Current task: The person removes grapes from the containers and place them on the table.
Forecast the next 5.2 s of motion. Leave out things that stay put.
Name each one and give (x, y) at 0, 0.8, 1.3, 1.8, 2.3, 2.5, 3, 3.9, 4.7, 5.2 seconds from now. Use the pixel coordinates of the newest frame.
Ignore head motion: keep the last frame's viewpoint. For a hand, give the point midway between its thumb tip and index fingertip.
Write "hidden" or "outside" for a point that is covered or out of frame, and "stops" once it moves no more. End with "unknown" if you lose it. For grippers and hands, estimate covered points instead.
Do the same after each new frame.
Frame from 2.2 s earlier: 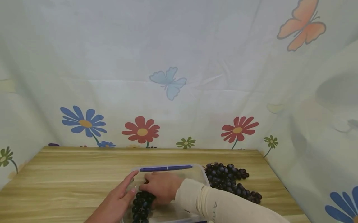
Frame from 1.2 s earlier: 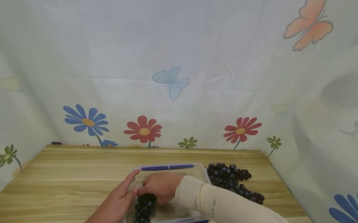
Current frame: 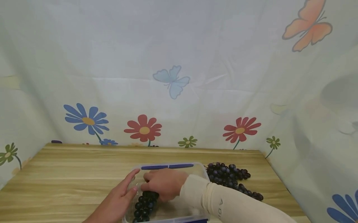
bunch of dark grapes: (145, 205) (150, 204) (156, 203) (164, 199) (170, 194) (172, 192) (179, 187) (197, 178) (215, 176) (224, 180)
right hand: (148, 196) (153, 192) (158, 190) (163, 185) (168, 181) (170, 178) (176, 171) (195, 163) (214, 158) (221, 162)

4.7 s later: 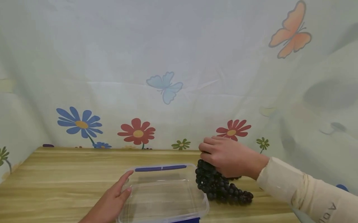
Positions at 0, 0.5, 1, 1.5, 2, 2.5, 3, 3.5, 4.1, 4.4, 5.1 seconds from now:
bunch of dark grapes: (206, 177) (215, 180) (229, 187) (240, 193) (253, 199) (257, 200) (259, 202) (255, 206) (246, 213) (236, 218) (223, 218)
right hand: (205, 158) (212, 162) (225, 173) (236, 180) (248, 185) (253, 187) (255, 189) (249, 195) (235, 205) (221, 216) outside

